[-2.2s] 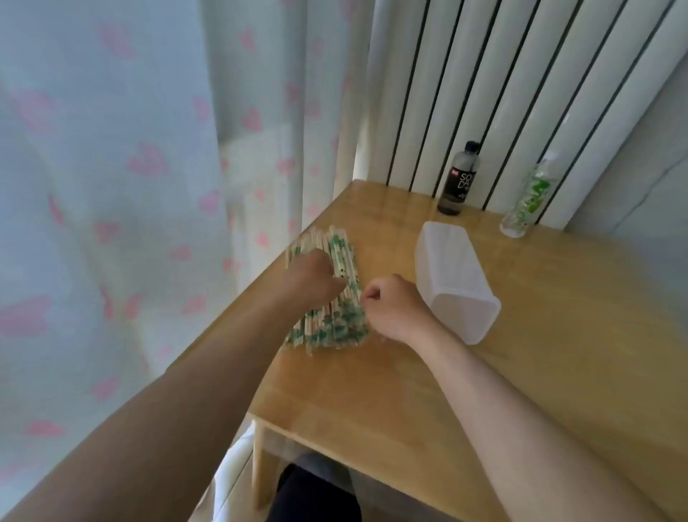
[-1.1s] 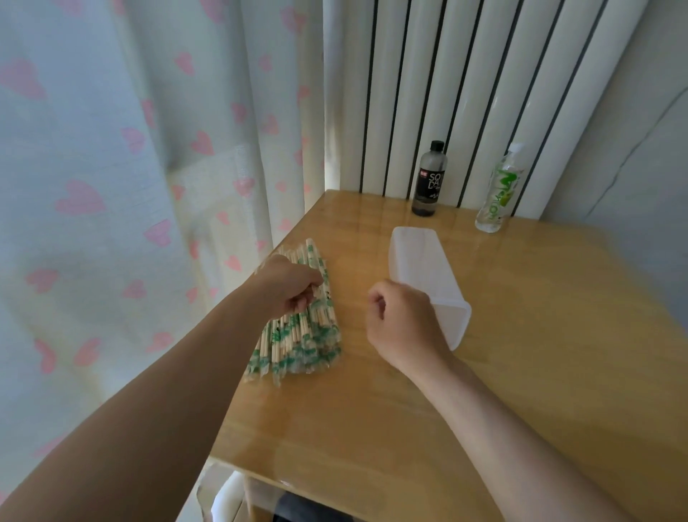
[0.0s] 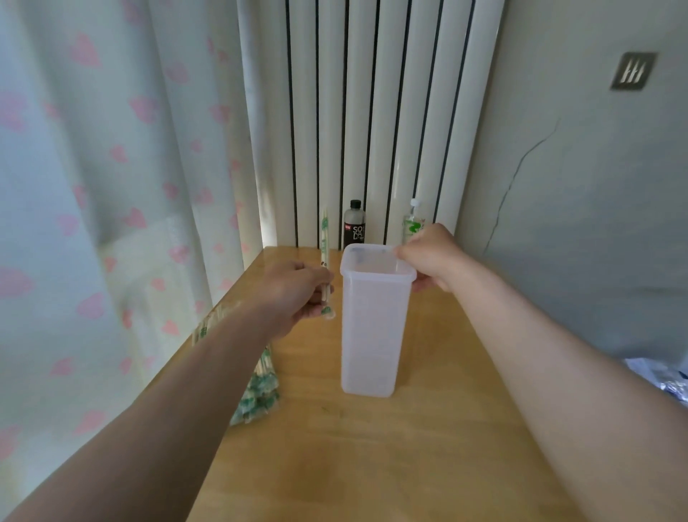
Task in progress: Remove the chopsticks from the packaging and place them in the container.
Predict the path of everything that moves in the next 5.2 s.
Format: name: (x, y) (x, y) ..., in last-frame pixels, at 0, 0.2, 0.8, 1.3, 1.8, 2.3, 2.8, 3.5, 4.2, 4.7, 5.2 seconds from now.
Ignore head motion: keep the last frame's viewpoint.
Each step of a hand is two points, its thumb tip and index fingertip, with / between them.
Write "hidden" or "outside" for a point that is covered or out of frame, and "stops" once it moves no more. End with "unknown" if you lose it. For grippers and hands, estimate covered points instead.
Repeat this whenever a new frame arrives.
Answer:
pair of wooden chopsticks: (325, 264) (330, 263) (334, 260) (326, 259) (316, 229) (346, 314) (393, 337) (392, 330) (375, 327) (376, 310) (441, 216)
green-printed clear chopstick wrapper: (325, 264) (331, 263) (336, 260) (327, 259) (319, 229) (353, 315) (401, 336) (396, 330) (365, 339) (339, 331) (282, 309)
left hand: (330, 278)/(325, 283) (336, 278)/(329, 283) (339, 276)/(334, 282) (335, 273)/(333, 279) (359, 266)/(351, 279) (396, 313)/(395, 315) (350, 360)/(358, 363) (344, 356)/(350, 362) (358, 346)/(354, 328) (346, 323)/(356, 332) (290, 289)/(301, 293)
right hand: (400, 256)/(399, 260) (394, 258)/(398, 260) (404, 253)/(397, 258) (400, 245)/(388, 266) (372, 303)/(368, 315) (416, 301)/(422, 302) (441, 311)/(443, 313) (447, 293)/(437, 294) (405, 296)/(395, 302) (458, 267)/(440, 272) (511, 186)/(493, 200)

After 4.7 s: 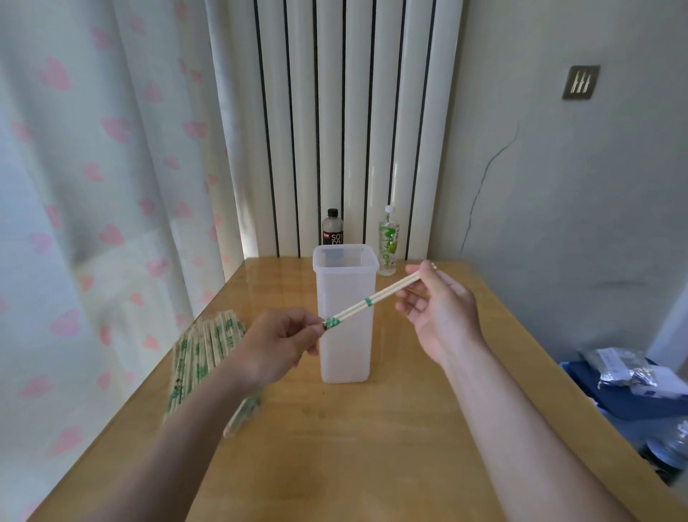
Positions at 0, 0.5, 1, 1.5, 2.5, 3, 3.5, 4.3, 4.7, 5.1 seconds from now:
pair of wooden chopsticks: (349, 312) (404, 221) (337, 287) (347, 312) stops
green-printed clear chopstick wrapper: (312, 334) (257, 315) (266, 316) (322, 323) (457, 350) (480, 367) stops
left hand: (318, 325)/(327, 333) (264, 295)/(275, 299) (275, 299)/(287, 301) (331, 299)/(341, 303) (454, 357)/(457, 363) (472, 353)/(468, 370) (390, 361)/(397, 363) (234, 377)/(224, 361) (218, 372)/(223, 360) (224, 367)/(228, 375)
right hand: (420, 267)/(404, 273) (461, 192)/(445, 205) (338, 237)/(337, 232) (405, 254)/(389, 265) (487, 349)/(481, 350) (493, 364)/(487, 365) (402, 358)/(406, 366) (279, 387)/(275, 384) (284, 388)/(280, 386) (286, 390)/(281, 389)

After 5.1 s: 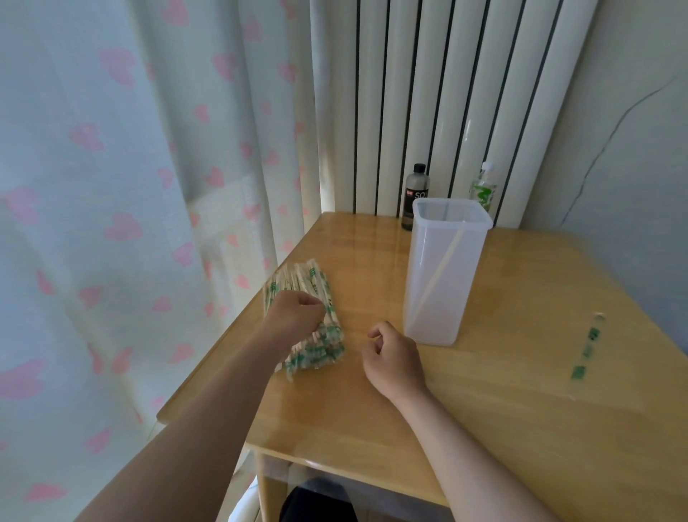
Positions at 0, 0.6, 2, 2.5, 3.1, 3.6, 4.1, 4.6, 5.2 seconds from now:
pair of wooden chopsticks: hidden (413, 258) (464, 271) (461, 255) (490, 200) (462, 276) (462, 276) hidden hidden
green-printed clear chopstick wrapper: hidden (421, 257) (462, 277) (419, 275) (363, 241) (426, 294) (547, 335) (580, 338) (589, 349)
left hand: (316, 312)/(319, 319) (423, 221)/(425, 239) (473, 270)/(478, 280) (436, 261)/(444, 270) (380, 214)/(387, 225) (449, 244)/(455, 248) (569, 295)/(578, 298) (567, 332)/(576, 340) (584, 335)/(576, 341)
right hand: (371, 342)/(367, 340) (389, 302)/(385, 297) (527, 237)/(514, 239) (524, 228)/(514, 229) (531, 148)/(524, 176) (545, 212)/(527, 222) (565, 286)/(557, 289) (633, 318)/(618, 320) (627, 361)/(595, 330)

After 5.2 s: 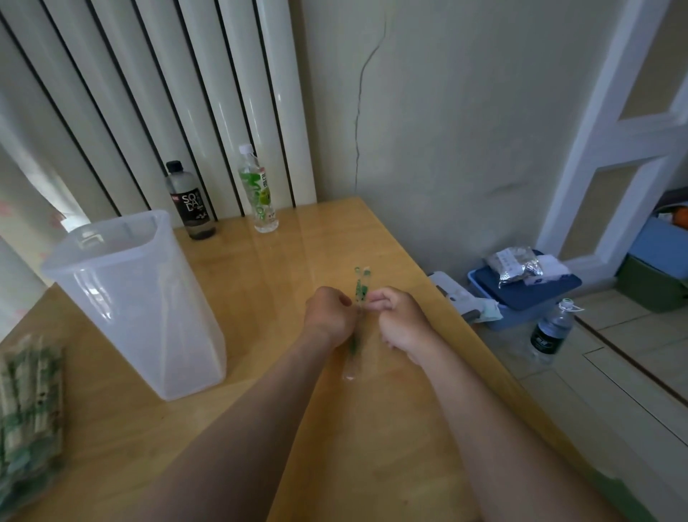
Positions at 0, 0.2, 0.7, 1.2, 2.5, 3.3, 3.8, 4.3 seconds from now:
green-printed clear chopstick wrapper: (356, 321) (357, 320) (361, 319) (355, 319) (357, 322) (347, 324) (341, 325) (341, 325)
left hand: (355, 306)/(353, 313) (348, 312)/(348, 308) (351, 310)/(353, 304) (353, 307)/(346, 302) (354, 312)/(353, 314) (272, 322)/(277, 329) outside outside
right hand: (389, 317)/(364, 296) (394, 321)/(372, 291) (390, 314)/(368, 298) (393, 326)/(369, 298) (389, 321)/(364, 292) (290, 331)/(283, 343) (40, 443)/(39, 454) (21, 422)/(29, 435)

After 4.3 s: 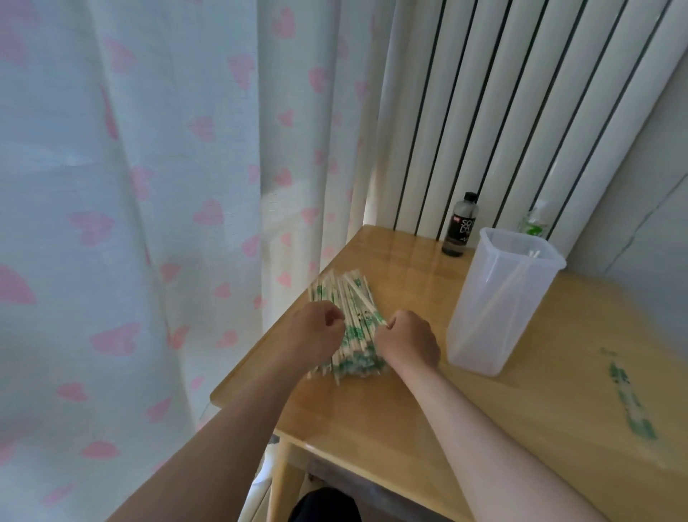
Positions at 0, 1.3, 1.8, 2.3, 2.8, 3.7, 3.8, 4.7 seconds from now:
pair of wooden chopsticks: (371, 307) (496, 282) (494, 292) (509, 287) (500, 294) (604, 216) (558, 241) (493, 303)
green-printed clear chopstick wrapper: (371, 307) (519, 282) (517, 294) (512, 294) (507, 299) (424, 291) (430, 291) (578, 396)
left hand: (334, 321)/(343, 329) (504, 299)/(507, 292) (511, 298)/(510, 293) (504, 298)/(496, 300) (505, 304)/(505, 285) (431, 273)/(442, 285) (438, 272)/(449, 283) (597, 371)/(592, 366)
right hand: (388, 325)/(390, 334) (555, 254)/(551, 262) (541, 267)/(526, 276) (539, 275)/(518, 281) (535, 277)/(512, 286) outside/(671, 199) (641, 186)/(616, 217) outside

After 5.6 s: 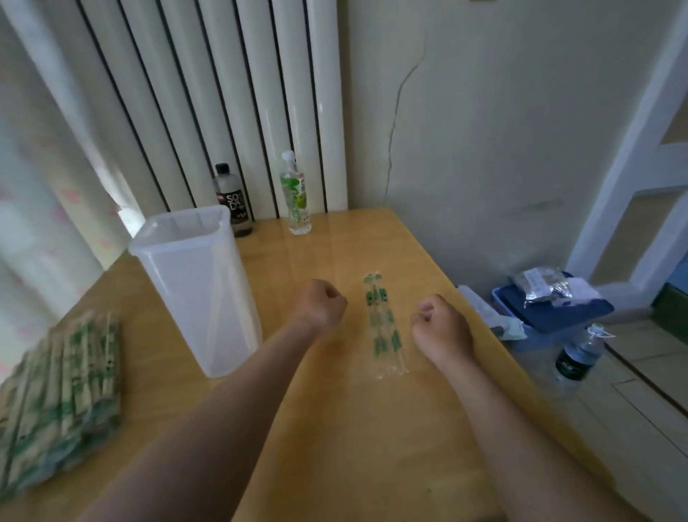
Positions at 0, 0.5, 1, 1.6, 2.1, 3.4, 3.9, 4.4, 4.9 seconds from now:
pair of wooden chopsticks: hidden hidden hidden hidden (12, 326) (154, 352) (189, 306) (233, 178) (184, 271)
green-printed clear chopstick wrapper: hidden hidden hidden hidden (12, 326) (152, 358) (146, 346) (28, 325) (60, 337)
left hand: (336, 299)/(341, 308) (184, 360)/(179, 369) (54, 396)/(63, 387) (49, 391)/(45, 406) (12, 331)/(32, 326) (189, 299)/(185, 320) (186, 313)/(189, 326) (73, 285)/(85, 299) (94, 284)/(111, 297)
right hand: (420, 312)/(417, 309) (218, 363)/(214, 383) (146, 404)/(135, 419) (150, 403)/(138, 411) (127, 377)/(110, 379) (200, 242)/(184, 246) (234, 247)/(225, 255) (292, 147)/(277, 164) (165, 194)/(185, 199)

